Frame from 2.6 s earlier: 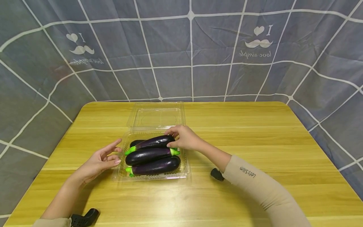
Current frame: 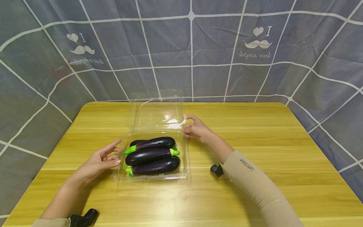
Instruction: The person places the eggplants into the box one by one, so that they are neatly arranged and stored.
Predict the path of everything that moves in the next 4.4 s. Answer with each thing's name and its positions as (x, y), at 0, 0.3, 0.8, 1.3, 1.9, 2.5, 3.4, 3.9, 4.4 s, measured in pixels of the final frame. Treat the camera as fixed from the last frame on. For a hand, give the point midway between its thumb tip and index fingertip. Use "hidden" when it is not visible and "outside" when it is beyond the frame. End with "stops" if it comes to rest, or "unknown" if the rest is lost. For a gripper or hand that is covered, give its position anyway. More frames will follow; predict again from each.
clear plastic hinged box lid: (158, 112) (156, 107) (154, 104) (153, 106) (151, 111) (150, 117) (150, 144) (151, 148) (151, 151)
right hand: (181, 124) (181, 125) (181, 127) (181, 128) (181, 129) (182, 129) (183, 133) (184, 131) (186, 130)

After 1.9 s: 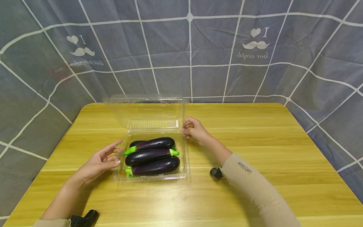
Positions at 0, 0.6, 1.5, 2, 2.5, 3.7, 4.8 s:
clear plastic hinged box lid: (150, 112) (150, 118) (149, 145) (150, 148) (150, 151) (153, 154) (153, 153)
right hand: (181, 129) (181, 130) (182, 133) (184, 131) (185, 130) (186, 151) (184, 155)

